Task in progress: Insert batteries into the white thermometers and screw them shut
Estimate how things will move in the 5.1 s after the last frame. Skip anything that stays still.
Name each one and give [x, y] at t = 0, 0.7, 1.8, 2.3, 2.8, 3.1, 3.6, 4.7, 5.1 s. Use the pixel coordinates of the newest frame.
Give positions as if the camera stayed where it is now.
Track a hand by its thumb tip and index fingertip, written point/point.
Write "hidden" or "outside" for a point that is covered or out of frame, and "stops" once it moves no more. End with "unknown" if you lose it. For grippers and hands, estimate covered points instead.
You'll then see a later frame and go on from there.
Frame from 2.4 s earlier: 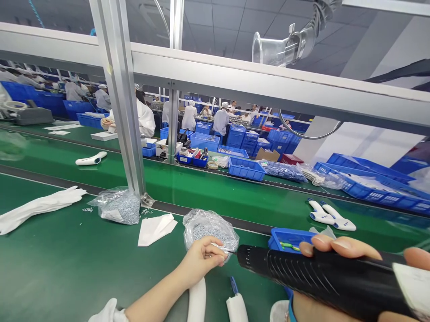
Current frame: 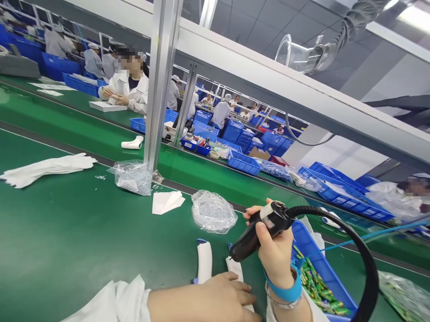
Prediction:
black electric screwdriver: [259, 233] [254, 232] [251, 230] [306, 222] [306, 220] [306, 221] [300, 220] [283, 215] [283, 216]
left hand: outside outside outside [208, 211]/[210, 212] [208, 206]/[209, 209] [207, 208]/[210, 211] [216, 213]/[221, 202] [219, 222]/[225, 208] [219, 222]/[224, 209]
right hand: [257, 219]/[265, 203] [248, 224]/[257, 206] [250, 220]/[257, 202] [341, 218]/[354, 208] [320, 215]/[334, 201] [319, 216]/[331, 202] [310, 214]/[322, 200] [286, 206]/[302, 195] [285, 209]/[301, 196]

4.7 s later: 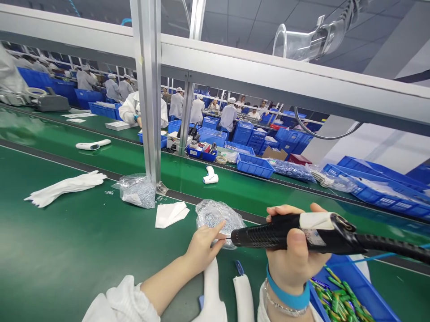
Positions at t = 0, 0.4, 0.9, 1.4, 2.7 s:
black electric screwdriver: [290, 234] [289, 236] [288, 237] [285, 236] [216, 230]
white thermometer with blue buttons: [212, 301] [212, 301] [212, 301] [212, 301] outside
left hand: [223, 237]/[227, 221] [223, 237]/[226, 222] [222, 237]/[226, 222] [226, 246]/[226, 237] outside
right hand: [292, 223]/[313, 207] [291, 226]/[311, 209] [292, 227]/[312, 209] [288, 225]/[307, 208] [206, 227]/[218, 206]

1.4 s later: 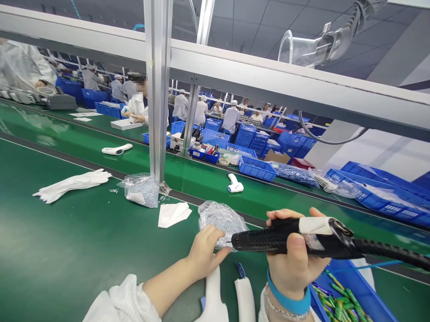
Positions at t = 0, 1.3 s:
black electric screwdriver: [290, 239] [220, 231]
white thermometer with blue buttons: [214, 304] outside
left hand: [228, 248]/[229, 239] outside
right hand: [293, 228]/[312, 212] [211, 228]/[223, 208]

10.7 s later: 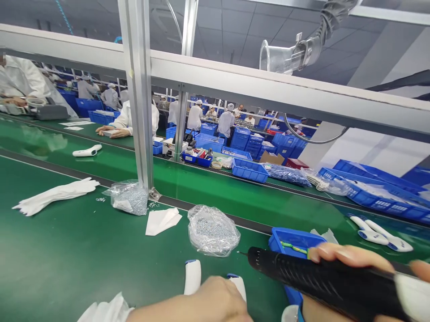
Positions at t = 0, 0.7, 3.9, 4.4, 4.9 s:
black electric screwdriver: [343, 284] [263, 258] hidden [307, 300] [280, 280]
white thermometer with blue buttons: [192, 282] [192, 282] [192, 282] [192, 282] [208, 313]
white thermometer with blue buttons: [238, 287] [233, 285] outside outside [236, 304]
left hand: [241, 283]/[234, 308] outside [228, 252]/[221, 278] [221, 241]/[220, 284] outside
right hand: [387, 315]/[392, 258] [257, 255]/[271, 227] unknown

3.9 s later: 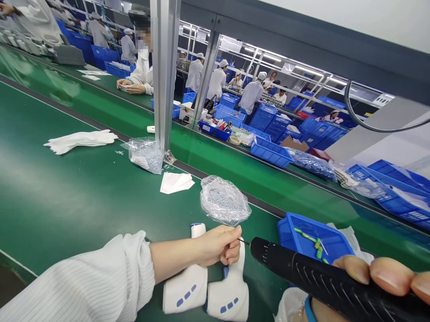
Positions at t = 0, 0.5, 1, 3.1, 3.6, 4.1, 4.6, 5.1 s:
black electric screwdriver: hidden [343, 294] [327, 272] hidden hidden hidden [263, 245] [249, 245]
white thermometer with blue buttons: [190, 279] [190, 279] [214, 266] [204, 298] [204, 300] [202, 301] [212, 267] [212, 266]
white thermometer with blue buttons: [232, 284] [232, 284] [239, 266] [239, 290] stops
left hand: [244, 224]/[231, 244] [236, 213]/[229, 248] outside [217, 245]/[220, 234] [216, 240]/[218, 243] [226, 276]/[214, 260] outside outside

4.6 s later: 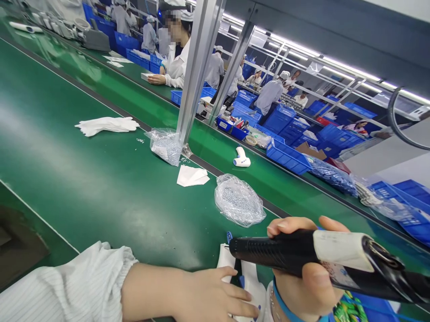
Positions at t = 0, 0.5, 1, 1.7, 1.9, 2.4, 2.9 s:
black electric screwdriver: [306, 255] [292, 252] [331, 274] [345, 285] [343, 283] [340, 282] [302, 255]
white thermometer with blue buttons: [226, 264] [226, 263] [217, 294] [218, 294] [218, 294] [218, 295] [225, 270]
left hand: [226, 321]/outside outside [225, 240]/[228, 241] [229, 246]/[232, 247] [229, 247]/[233, 247] [234, 256]/[231, 238] outside
right hand: [315, 262]/[324, 222] [300, 260]/[314, 220] [378, 298]/[381, 245] outside/[417, 264] outside/[411, 262] outside/[397, 258] [320, 264]/[330, 222]

